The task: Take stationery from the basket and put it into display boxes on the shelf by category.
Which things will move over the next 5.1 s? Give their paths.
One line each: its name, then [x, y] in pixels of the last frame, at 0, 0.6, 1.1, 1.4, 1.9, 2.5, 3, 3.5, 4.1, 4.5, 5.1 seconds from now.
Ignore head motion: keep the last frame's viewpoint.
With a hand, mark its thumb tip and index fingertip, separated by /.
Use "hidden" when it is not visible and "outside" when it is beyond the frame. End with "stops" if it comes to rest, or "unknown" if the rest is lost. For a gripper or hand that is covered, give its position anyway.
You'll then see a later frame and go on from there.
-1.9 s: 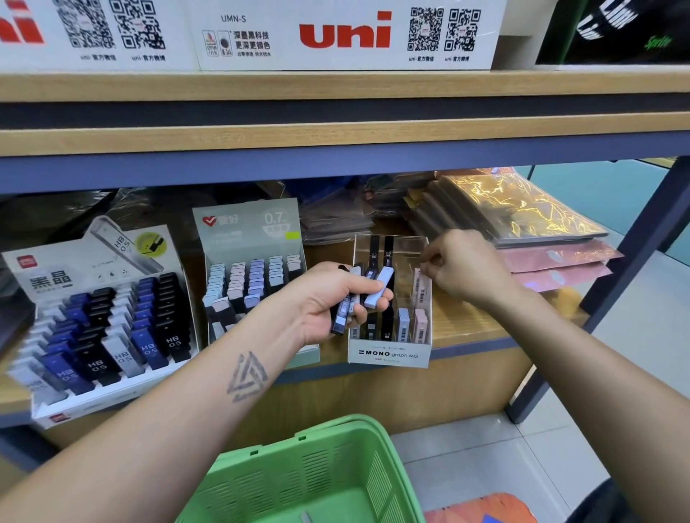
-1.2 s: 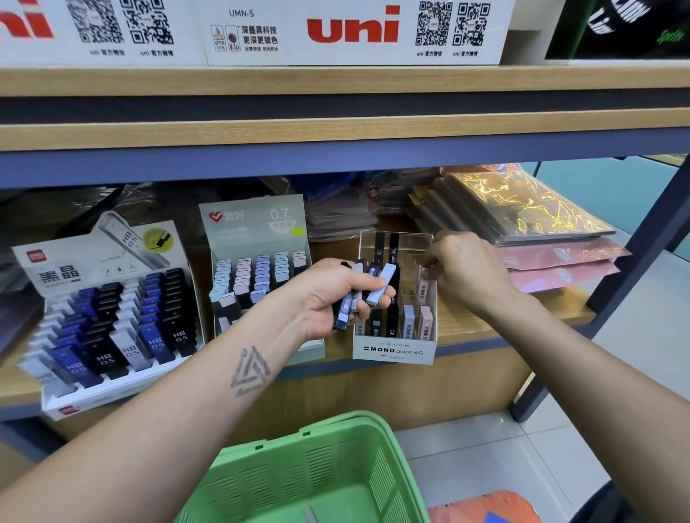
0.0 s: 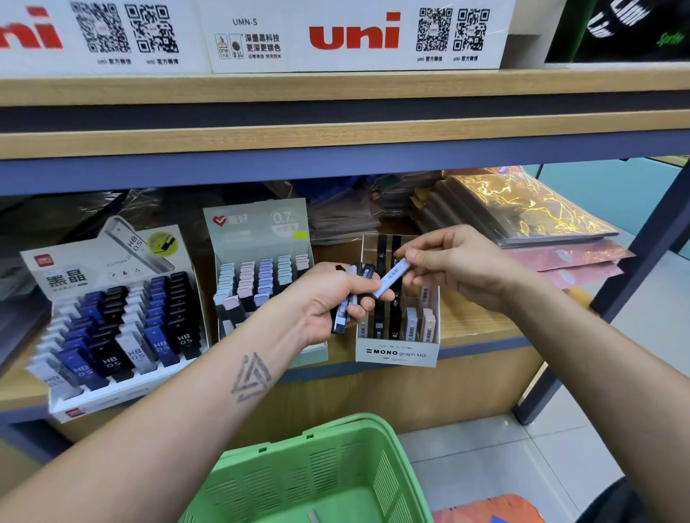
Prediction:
bunch of pencil lead cases: [344, 306] [343, 300] [342, 299] [342, 302] [343, 303] [342, 303] [346, 308] [341, 309] [330, 301] [332, 297] [333, 293]
light blue lead case: [391, 277] [393, 264] [414, 275] [411, 280] [410, 290] stops
black lead case: hidden hidden hidden hidden hidden hidden hidden [371, 287] [376, 274] [371, 274] [401, 259]
left hand: [379, 287]/[377, 286] [375, 280]/[380, 283] [374, 278]/[373, 272] [374, 280]/[374, 275] [376, 282]/[374, 278] [375, 282]/[374, 279] [381, 288]/[380, 286] [374, 294]/[382, 287] [359, 281]/[365, 272] [360, 279]/[363, 267] [364, 275]/[367, 267]
right hand: [409, 258]/[399, 259] [411, 255]/[408, 245] [415, 258]/[411, 252] [421, 254]/[411, 254] [423, 268]/[415, 270] [427, 271]/[415, 276] [423, 264]/[421, 266] [389, 273]/[381, 263] [395, 279]/[391, 271] [387, 294]/[383, 271] [414, 242]/[409, 227]

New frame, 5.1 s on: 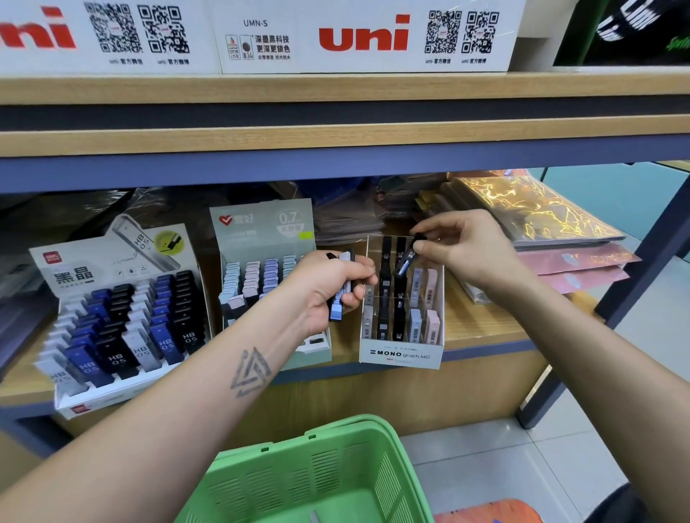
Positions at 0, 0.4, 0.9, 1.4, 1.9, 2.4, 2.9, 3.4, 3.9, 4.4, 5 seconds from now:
bunch of pencil lead cases: [339, 293] [337, 288] [339, 290] [340, 301] [328, 309] [333, 303] [333, 296] [331, 291] [330, 291] [337, 306] [326, 311]
black lead case: [408, 260] [421, 236] [399, 254] [399, 274] [399, 274] [399, 274] [399, 274] [399, 274] hidden hidden hidden
black lead case: hidden hidden hidden hidden [380, 269] [384, 267] [393, 253] [399, 240] [388, 259] hidden hidden
grey lead case: hidden hidden hidden hidden hidden hidden [347, 266] [343, 262] [341, 260] [351, 276] [385, 268]
left hand: [369, 275]/[373, 268] [366, 269]/[369, 261] [368, 272]/[371, 266] [377, 287]/[381, 283] [365, 282]/[371, 283] [370, 289]/[364, 276] [372, 278]/[370, 267] [365, 273]/[367, 264] [363, 272]/[364, 264] [378, 293]/[377, 285] [367, 278]/[373, 284]
right hand: [420, 244]/[415, 228] [427, 225]/[430, 214] [405, 245]/[404, 237] [383, 241]/[375, 237] [397, 255]/[387, 248] [405, 270]/[396, 256] [395, 244]/[389, 225] [406, 221]/[401, 209] [391, 240]/[384, 235] [356, 257]/[352, 256] [401, 257]/[396, 249]

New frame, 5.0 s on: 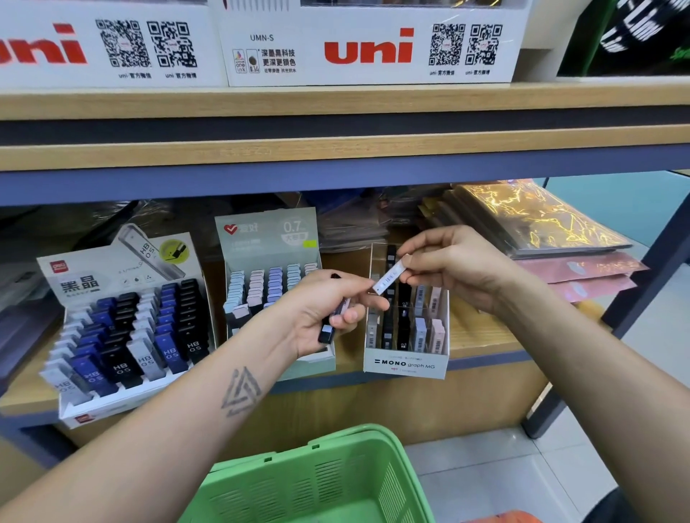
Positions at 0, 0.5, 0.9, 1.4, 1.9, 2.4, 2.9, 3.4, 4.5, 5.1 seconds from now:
bunch of pencil lead cases: [331, 321] [336, 314] [343, 305] [340, 309] [340, 282] [333, 283] [339, 297] [339, 314] [354, 302] [365, 307]
grey lead case: [389, 277] [390, 283] [421, 262] [430, 272] [400, 247] [380, 256] hidden hidden [378, 256] [378, 256]
pink lead case: hidden [347, 271] [355, 260] [353, 271] [352, 282] [350, 278] [349, 273] [378, 264] [438, 270] [437, 294]
black lead case: hidden hidden hidden hidden hidden hidden [345, 302] [346, 317] [359, 307] [371, 311]
black lead case: hidden hidden hidden hidden hidden hidden [331, 295] [332, 312] [349, 300] [359, 304]
left hand: [372, 288]/[377, 294] [374, 286]/[371, 278] [381, 267]/[385, 269] [375, 280]/[379, 281] [353, 275]/[357, 259] [349, 268]/[356, 265] [355, 283]/[362, 270] [362, 300]/[375, 284] [362, 294]/[374, 277] [373, 302]/[383, 278]
right hand: [406, 267]/[401, 259] [399, 297]/[396, 279] [413, 249]/[409, 247] [437, 261]/[440, 254] [413, 237]/[415, 227] [384, 242]/[379, 237] [369, 231]/[363, 230] [389, 256]/[384, 243] [448, 260]/[446, 249] [438, 287]/[435, 280]

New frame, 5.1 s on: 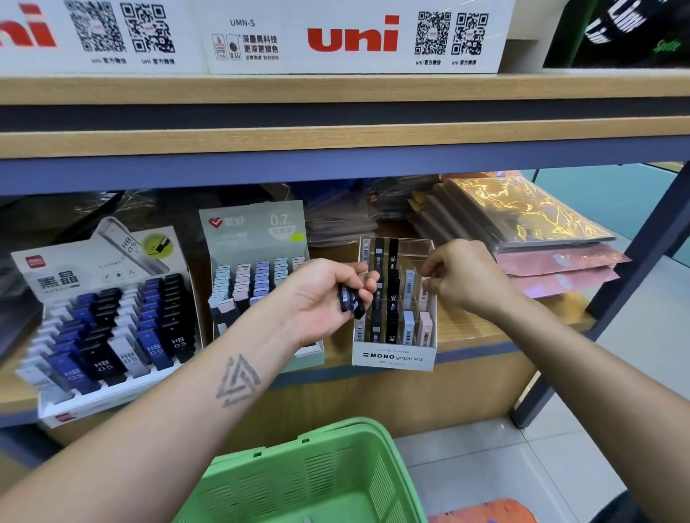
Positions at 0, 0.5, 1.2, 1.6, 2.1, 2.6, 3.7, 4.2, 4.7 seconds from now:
black lead case: [357, 304] [358, 304] [373, 259] [377, 267] [375, 255] [404, 246] hidden hidden hidden
black lead case: [345, 298] [347, 302] [326, 300] [325, 306] [329, 301] [338, 275] [366, 268] [396, 249] [392, 254]
left hand: [359, 295]/[369, 271] [368, 295]/[372, 265] [347, 283]/[355, 277] [360, 279]/[359, 272] [359, 262]/[356, 260] [350, 260]/[354, 255] [366, 274]/[367, 257] [367, 289]/[373, 261] [365, 290]/[372, 262]
right hand: [424, 280]/[422, 273] [403, 272]/[399, 269] [391, 268]/[384, 252] [393, 271]/[387, 249] [392, 242]/[389, 227] [410, 233]/[409, 221] [376, 245]/[373, 234] [401, 231]/[401, 219] [400, 248]/[395, 234]

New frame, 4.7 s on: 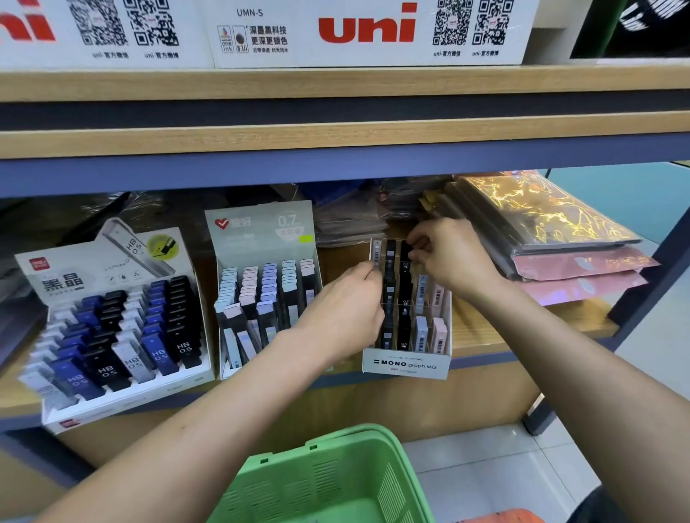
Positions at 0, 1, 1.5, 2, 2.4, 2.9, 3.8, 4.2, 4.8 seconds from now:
pink lead case: hidden outside outside outside outside outside outside outside [270, 501]
black lead case: hidden outside outside outside outside outside outside outside [265, 493]
left hand: [378, 295]/[384, 265] outside/[269, 500] outside outside outside outside outside outside [296, 516]/[286, 513]
right hand: [414, 250]/[409, 236] [314, 494]/[299, 498] outside outside outside outside outside outside [271, 496]/[273, 507]

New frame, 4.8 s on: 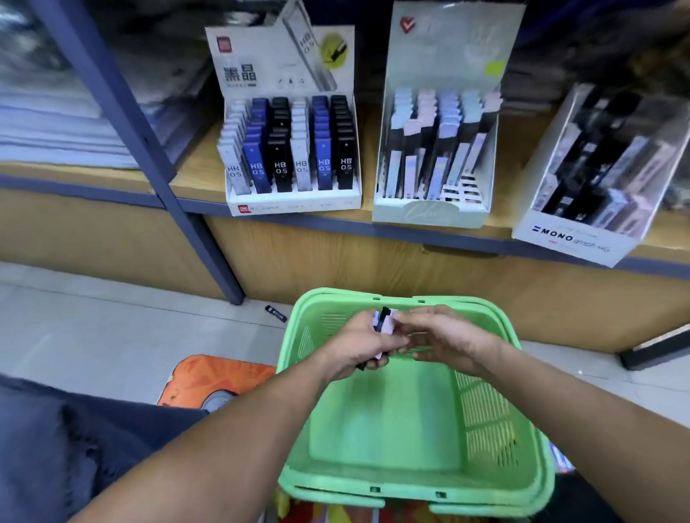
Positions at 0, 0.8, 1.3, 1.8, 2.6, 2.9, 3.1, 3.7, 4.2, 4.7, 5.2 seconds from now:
pink lead case: [388, 324] [574, 148] [655, 113] outside outside outside outside stops
pale pink lead case: hidden [509, 169] [540, 147] [601, 151] [632, 162] [629, 162] [634, 157] [620, 142] outside outside outside
bunch of black and blue lead cases: [374, 336] [551, 151] [601, 111] [661, 130] [679, 137] [673, 138] [674, 135] [656, 122] [679, 92] [671, 111] [671, 112]
left hand: [412, 340]/[402, 336] [548, 186]/[532, 175] [567, 164]/[562, 151] [621, 139]/[612, 157] [631, 153]/[633, 175] [630, 155]/[630, 177] [635, 148]/[635, 169] [608, 143]/[615, 155] [642, 109]/[630, 119] [630, 128]/[632, 141] [631, 120]/[636, 136]
right hand: [395, 318]/[397, 326] [570, 148]/[554, 134] [645, 136]/[649, 93] outside [684, 146]/[683, 139] [677, 155]/[679, 140] [688, 120]/[670, 124] [630, 157]/[601, 152] outside outside [678, 70]/[658, 75]

